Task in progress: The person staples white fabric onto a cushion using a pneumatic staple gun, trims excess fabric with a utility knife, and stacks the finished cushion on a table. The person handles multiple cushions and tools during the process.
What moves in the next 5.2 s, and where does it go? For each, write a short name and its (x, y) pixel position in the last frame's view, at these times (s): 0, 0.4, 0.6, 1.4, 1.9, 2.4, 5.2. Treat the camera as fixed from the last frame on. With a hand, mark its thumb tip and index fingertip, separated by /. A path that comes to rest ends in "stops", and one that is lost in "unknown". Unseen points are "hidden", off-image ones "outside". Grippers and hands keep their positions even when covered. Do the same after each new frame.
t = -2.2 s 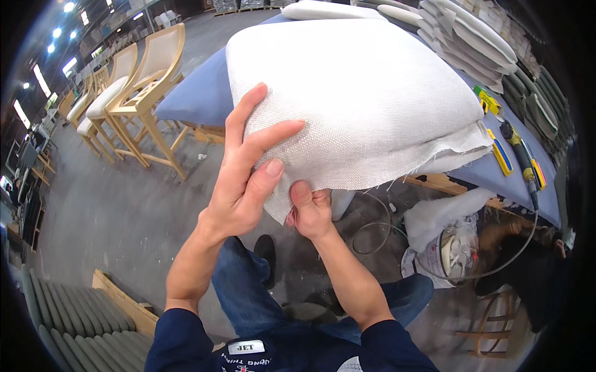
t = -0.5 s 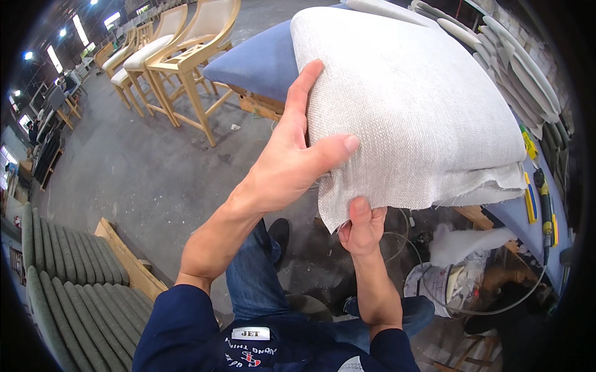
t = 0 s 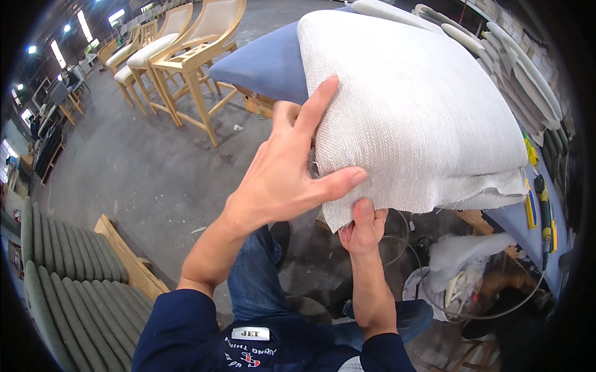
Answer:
white fabric-covered cushion: (410, 113) (409, 111) (409, 110) (409, 106) (406, 104) (423, 118) hidden
left hand: (349, 175)/(323, 86) (352, 172)/(375, 106) (352, 171)/(369, 96) (352, 170)/(378, 95) (352, 172)/(378, 95) (341, 167)/(364, 91) unknown
right hand: (361, 202)/(345, 184) (357, 193)/(343, 182) (347, 181)/(336, 174) (364, 189)/(354, 167) (363, 177)/(346, 163) (337, 167)/(325, 176) (538, 199)/(541, 195)

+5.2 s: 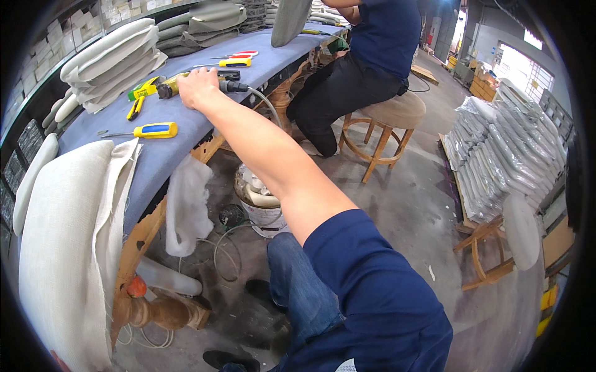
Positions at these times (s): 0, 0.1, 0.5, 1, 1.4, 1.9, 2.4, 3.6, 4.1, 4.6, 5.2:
white fabric-covered cushion: hidden hidden hidden (57, 274) (72, 267) (72, 262) (74, 267) hidden hidden (75, 270) (67, 241)
yellow pneumatic staple gun: (184, 86) (185, 86) (184, 60) (223, 203) (185, 346) (171, 354) (180, 349) (155, 94) (187, 94) (173, 96) (173, 96)
long screwdriver with yellow and blue handle: (144, 132) (144, 132) (144, 132) (144, 132) (144, 132) (144, 132) (144, 132) (144, 132) (144, 132) (161, 124) (223, 205)
right hand: (185, 91)/(185, 84) (183, 90)/(184, 84) (183, 73)/(189, 61) (207, 239)/(196, 225) outside/(165, 351) outside outside (159, 93)/(161, 84) (145, 108)/(152, 90) (165, 131)/(167, 109) (211, 209)/(214, 189)

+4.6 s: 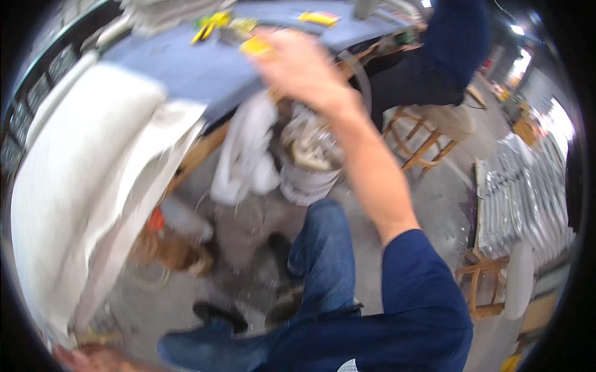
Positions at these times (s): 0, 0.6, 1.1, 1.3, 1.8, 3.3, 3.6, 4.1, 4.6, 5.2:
white fabric-covered cushion: (88, 186) (91, 149) stops
long screwdriver with yellow and blue handle: (253, 46) (278, 154) (258, 161) (267, 162) (255, 171) (243, 186) (244, 185) (237, 195) (240, 190) (241, 186)
sheet of white batting: (244, 153) (244, 153) (242, 143) (241, 142) (245, 139) (246, 129) (246, 127) (238, 129) stops
right hand: (251, 57)/(255, 37) (261, 155)/(271, 135) (246, 172)/(249, 163) (250, 173)/(254, 167) (247, 181)/(253, 175) (240, 191)/(243, 181) (241, 192)/(246, 182) (232, 206)/(230, 184) (234, 198)/(237, 187) (234, 198)/(240, 191)

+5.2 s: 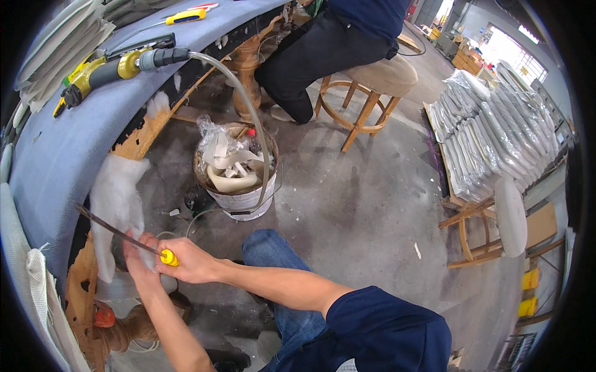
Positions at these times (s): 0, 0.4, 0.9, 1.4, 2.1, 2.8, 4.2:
long screwdriver with yellow and blue handle: (159, 253) (161, 249) (161, 253) (164, 258) (157, 265) (155, 266) (185, 286)
sheet of white batting: (116, 209) (117, 209) (115, 207) (116, 206) (120, 205) (122, 206) (119, 339)
small tuft of white batting: hidden hidden hidden hidden (157, 273) (159, 274) (177, 304)
left hand: (125, 231)/(134, 233) (124, 227)/(137, 232) (118, 229)/(125, 234) (113, 230)/(121, 231) (125, 231)/(126, 233) (122, 239)/(124, 236) unknown
right hand: (159, 268)/(161, 258) (159, 269)/(158, 255) (157, 272)/(160, 264) (157, 284)/(160, 275) (158, 277)/(160, 267) (155, 278)/(156, 268) (175, 305)/(179, 299)

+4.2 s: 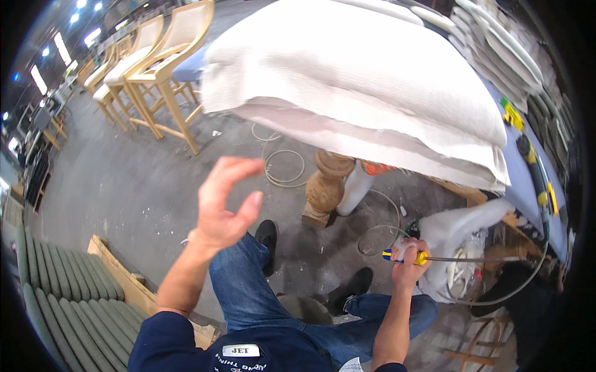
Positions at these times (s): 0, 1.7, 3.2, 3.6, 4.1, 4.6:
white fabric-covered cushion: (359, 88) (390, 80) (378, 70) (352, 60) (325, 55) (325, 55)
long screwdriver with yellow and blue handle: (428, 259) (359, 103) (391, 188) (418, 170) (426, 170) (462, 154)
left hand: (255, 194)/(257, 165) (292, 90)/(289, 62) (285, 91)/(298, 72) (280, 118)/(278, 46) (318, 137)/(327, 105) (278, 110)/(256, 51)
right hand: (410, 248)/(407, 248) (327, 105)/(346, 106) (392, 214)/(396, 184) (425, 195)/(422, 163) (435, 190)/(430, 168) (453, 153)/(465, 140)

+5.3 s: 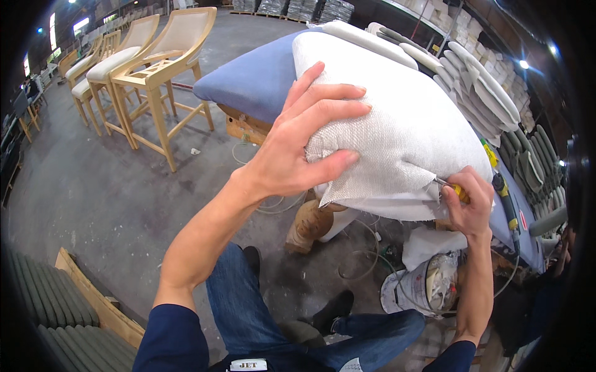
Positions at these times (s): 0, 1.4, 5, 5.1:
yellow pneumatic staple gun: (505, 197) (505, 197) (429, 288) (414, 282)
long screwdriver with yellow and blue handle: (452, 188) (430, 212) (510, 200) (510, 200)
left hand: (346, 156)/(367, 113) (338, 154)/(356, 100) unknown
right hand: (441, 188)/(450, 185) (422, 210)/(431, 211) (415, 307)/(449, 274) (397, 301)/(439, 269)

